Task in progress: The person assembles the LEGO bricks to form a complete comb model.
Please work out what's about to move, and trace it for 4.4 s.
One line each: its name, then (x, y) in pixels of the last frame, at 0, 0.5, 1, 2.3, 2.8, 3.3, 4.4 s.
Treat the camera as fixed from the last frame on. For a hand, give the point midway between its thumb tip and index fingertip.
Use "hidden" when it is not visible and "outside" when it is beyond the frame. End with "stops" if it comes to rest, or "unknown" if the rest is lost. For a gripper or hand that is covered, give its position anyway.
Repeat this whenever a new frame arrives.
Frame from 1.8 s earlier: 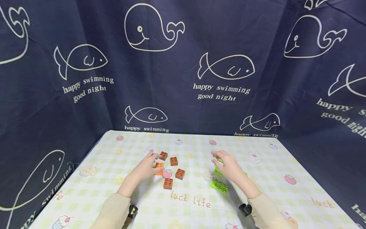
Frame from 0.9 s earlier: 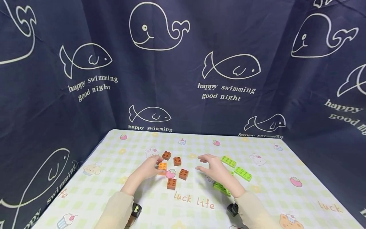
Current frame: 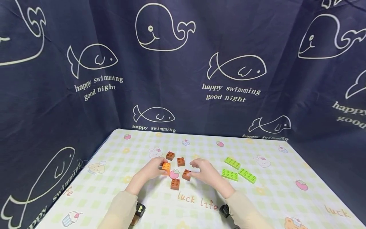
orange square brick: (166, 168) (166, 168) (166, 168) (175, 168) (182, 169) (189, 172) (199, 177)
brown square brick: (186, 174) (187, 174) (187, 174) (198, 172) (206, 173) (213, 172) (221, 169)
left hand: (171, 169) (170, 169) (170, 169) (180, 168) (186, 169) (192, 173) (202, 178)
right hand: (192, 170) (190, 173) (190, 176) (201, 173) (209, 173) (216, 173) (224, 169)

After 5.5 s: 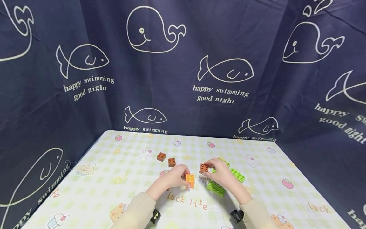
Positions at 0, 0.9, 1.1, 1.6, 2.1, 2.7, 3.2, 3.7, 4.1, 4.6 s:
brown square brick: (204, 169) (196, 170) (194, 171) (191, 174) stops
right hand: (207, 169) (199, 171) (198, 172) (194, 175) stops

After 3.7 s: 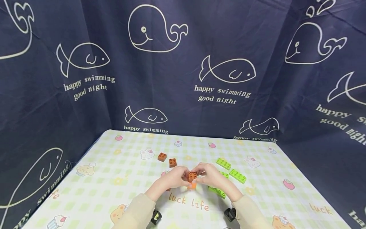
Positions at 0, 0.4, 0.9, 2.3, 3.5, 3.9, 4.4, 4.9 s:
right hand: (195, 178) (195, 178) (196, 177) (211, 178) (216, 187) (217, 189) stops

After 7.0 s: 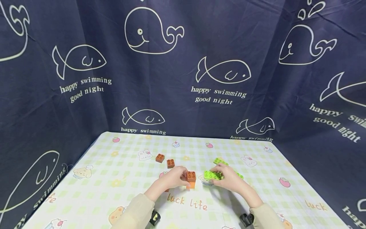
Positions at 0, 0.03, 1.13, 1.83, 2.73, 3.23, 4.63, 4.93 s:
lime green flat brick: (212, 176) (212, 176) (205, 171) (199, 171) (197, 173) stops
right hand: (214, 177) (214, 177) (206, 171) (201, 172) (198, 174) stops

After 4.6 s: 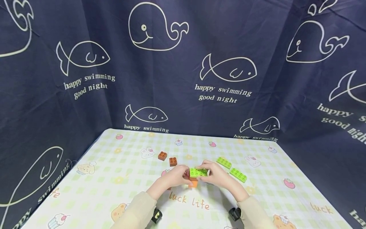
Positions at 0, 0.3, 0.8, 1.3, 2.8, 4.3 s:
brown square brick: hidden hidden hidden (169, 188) (167, 184) (172, 177)
left hand: (196, 182) (196, 182) (195, 183) (195, 182) (174, 184) (178, 177)

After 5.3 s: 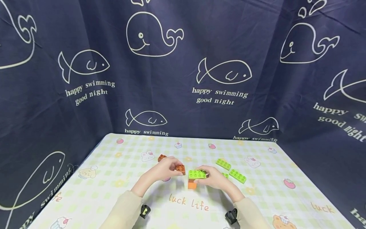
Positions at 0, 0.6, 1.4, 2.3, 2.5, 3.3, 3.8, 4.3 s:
brown square brick: (180, 170) (185, 169) (190, 169) (193, 170) stops
left hand: (186, 171) (191, 170) (197, 171) (199, 172) stops

